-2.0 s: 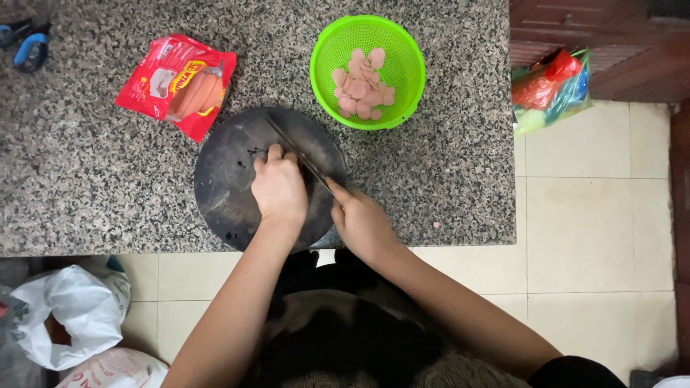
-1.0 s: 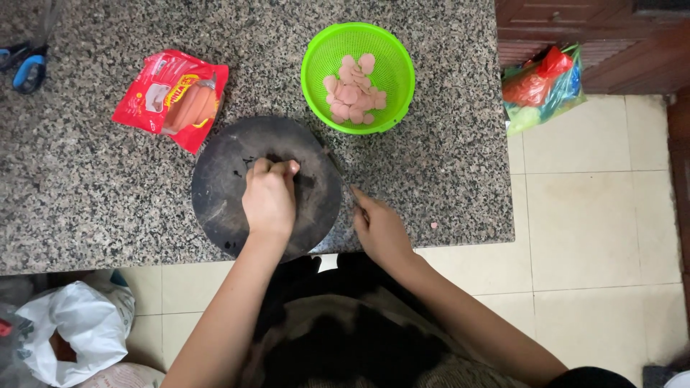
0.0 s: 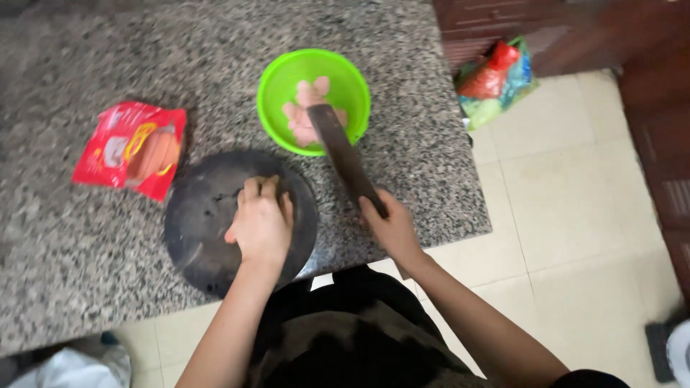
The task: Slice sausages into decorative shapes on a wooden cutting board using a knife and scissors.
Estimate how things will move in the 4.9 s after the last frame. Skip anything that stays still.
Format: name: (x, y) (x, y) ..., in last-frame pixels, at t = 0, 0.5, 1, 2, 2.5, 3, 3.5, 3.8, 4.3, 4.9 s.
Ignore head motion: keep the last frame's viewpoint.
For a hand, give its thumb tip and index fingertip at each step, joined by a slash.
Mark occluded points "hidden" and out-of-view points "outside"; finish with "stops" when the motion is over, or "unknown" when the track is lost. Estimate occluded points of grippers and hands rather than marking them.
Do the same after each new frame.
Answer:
large knife with wooden handle: (349, 170) (456, 273) (499, 197) (496, 199) (457, 290) (451, 232) (429, 183) (271, 155) (280, 170) (214, 197)
blue and black scissors: outside outside outside outside outside outside outside outside (3, 100) (11, 179)
pink sausage: (231, 235) (262, 193) stops
left hand: (284, 196)/(277, 181) (374, 212)/(377, 191) (385, 223)/(388, 206) (366, 179)/(362, 178) (321, 152)/(322, 142) (339, 166)/(339, 154) (263, 152)/(259, 133) (70, 158)/(57, 144) (45, 129)/outside (14, 176)/(36, 172)
right hand: (363, 203)/(361, 194) (459, 281)/(466, 268) (493, 225)/(495, 219) (491, 221)/(492, 217) (465, 298)/(452, 299) (443, 252)/(448, 252) (418, 215)/(424, 200) (272, 178)/(270, 163) (266, 210)/(270, 196) (218, 240)/(212, 213)

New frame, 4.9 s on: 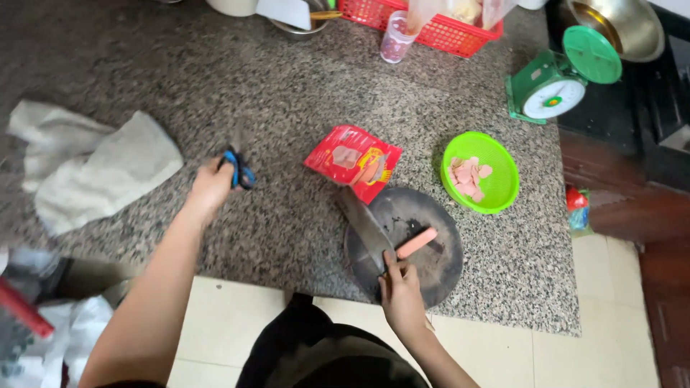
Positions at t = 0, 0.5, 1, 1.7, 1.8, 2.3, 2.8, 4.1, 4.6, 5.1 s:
large knife with wooden handle: (377, 242) (386, 259) (386, 259) (386, 259) (386, 259) (386, 259) (386, 259) (386, 259) (386, 259) (361, 244)
blue and black scissors: (235, 166) (284, 238) (307, 230) (184, 194) (173, 190) (163, 187) (154, 188) (235, 184) (197, 195) (210, 203)
grey-white cloth: (97, 167) (97, 167) (134, 179) (74, 164) (48, 162) (89, 158) (112, 121) (141, 145) stops
left hand: (233, 165)/(239, 166) (283, 273)/(282, 259) (163, 222)/(162, 225) (58, 189)/(86, 179) (48, 175)/(87, 164) (106, 159)/(127, 159) (45, 71)/(75, 85) (95, 148)/(99, 151) (164, 175)/(194, 177) (202, 203)/(218, 196)
right hand: (379, 280)/(383, 256) (331, 287)/(331, 269) (280, 250)/(286, 246) (155, 185)/(125, 180) (130, 189)/(109, 182) (112, 181)/(88, 180) (109, 173)/(88, 178) (183, 188)/(204, 164) (161, 199)/(165, 191) (350, 276)/(361, 267)

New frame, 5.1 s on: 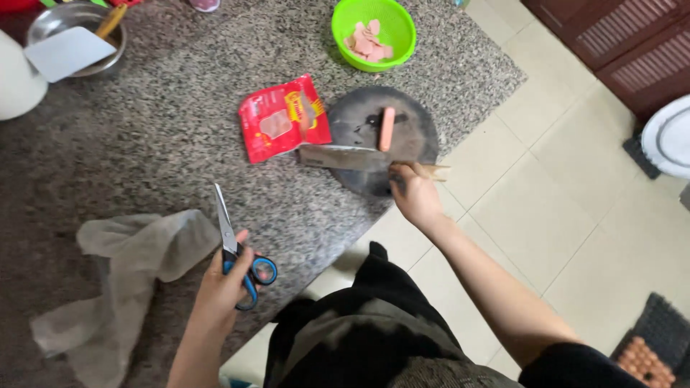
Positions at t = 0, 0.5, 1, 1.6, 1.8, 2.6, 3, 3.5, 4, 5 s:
large knife with wooden handle: (369, 162) (408, 180) (459, 197) (401, 208) (396, 118) (419, 191) (441, 154) (466, 118) (454, 65) (461, 94)
blue and black scissors: (233, 252) (332, 218) (352, 187) (316, 182) (371, 187) (331, 172) (377, 170) (416, 158) (428, 129) (312, 180)
left hand: (247, 249)/(246, 235) (337, 227)/(322, 213) (354, 197)/(343, 197) (320, 185)/(306, 192) (365, 200)/(352, 197) (336, 183)/(321, 187) (373, 181)/(357, 178) (412, 173)/(396, 168) (413, 154)/(401, 143) (311, 207)/(296, 190)
right hand: (392, 185)/(392, 172) (429, 199)/(415, 175) (474, 206)/(453, 188) (421, 220)/(409, 213) (406, 151)/(395, 137) (421, 202)/(407, 195) (442, 190)/(435, 168) (457, 155)/(452, 134) (452, 115)/(448, 97) (445, 131)/(453, 131)

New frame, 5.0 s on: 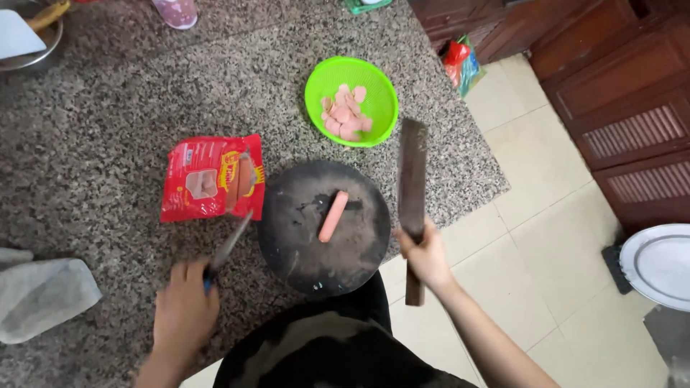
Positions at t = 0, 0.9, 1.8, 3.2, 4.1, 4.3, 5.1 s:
large knife with wooden handle: (412, 205) (386, 197) (374, 204) (334, 204) (328, 197) (335, 207) (327, 194)
blue and black scissors: (218, 262) (175, 274) stops
pink sausage: (333, 216) (333, 216) (316, 200) (313, 196) (295, 206) (295, 205) (273, 213)
round dark cutting board: (323, 227) (322, 230) (309, 219) stops
left hand: (214, 288)/(204, 263) (289, 261)/(266, 262) (312, 213)/(311, 200) (316, 200)/(318, 199) (313, 206)/(316, 202) (319, 198)/(321, 195) (312, 207)/(315, 201)
right hand: (392, 231)/(402, 232) (385, 218)/(390, 214) (382, 238)/(384, 218) (355, 255)/(354, 220) (348, 240)/(346, 210) (357, 256)/(354, 224) (345, 232)/(341, 205)

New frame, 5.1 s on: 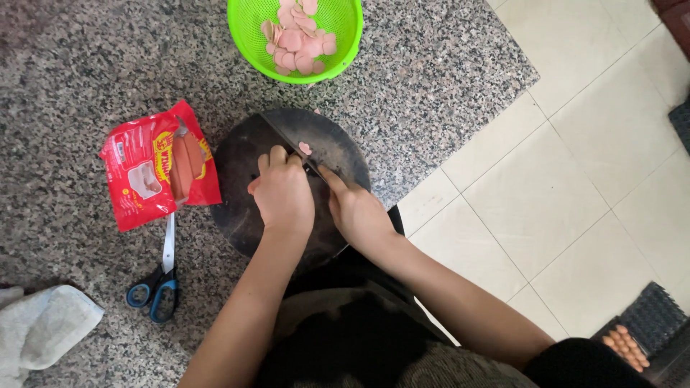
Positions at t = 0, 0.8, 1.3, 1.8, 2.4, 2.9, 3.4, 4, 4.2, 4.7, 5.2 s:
large knife with wooden handle: (304, 157) (300, 154) (319, 177) (299, 157) (321, 179) (299, 157) (320, 181) (301, 161) (308, 171) (306, 167) (311, 171)
right hand: (334, 196)/(324, 165) (329, 195)/(320, 163) (355, 226)/(346, 190) (326, 194)/(317, 163) (356, 228)/(347, 192) (326, 193)/(317, 161) (355, 229)/(346, 192) (328, 196)/(318, 162) (343, 215)/(332, 182) (341, 210)/(331, 177) (347, 218)/(336, 184)

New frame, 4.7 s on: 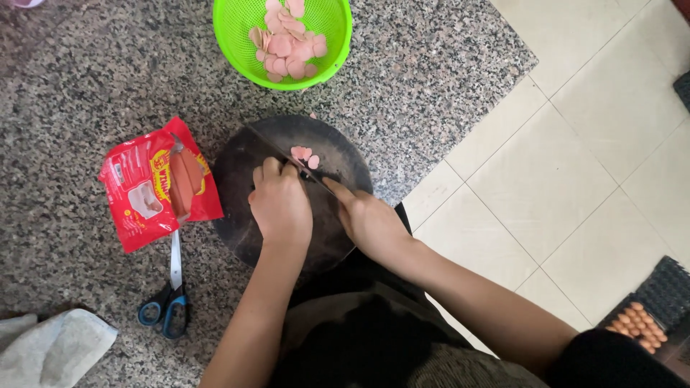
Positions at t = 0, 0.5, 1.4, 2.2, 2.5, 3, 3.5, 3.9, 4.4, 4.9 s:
large knife with wooden handle: (302, 168) (307, 172) (297, 164) (308, 174) (299, 169) (321, 184) (312, 176) (300, 167) (322, 181) (320, 182)
right hand: (341, 208)/(328, 176) (347, 216)/(334, 182) (327, 196)/(313, 163) (346, 215)/(332, 181) (326, 197)/(314, 168) (362, 226)/(350, 194) (350, 215)/(337, 184) (329, 196)/(315, 167) (358, 220)/(345, 188) (356, 221)/(344, 189)

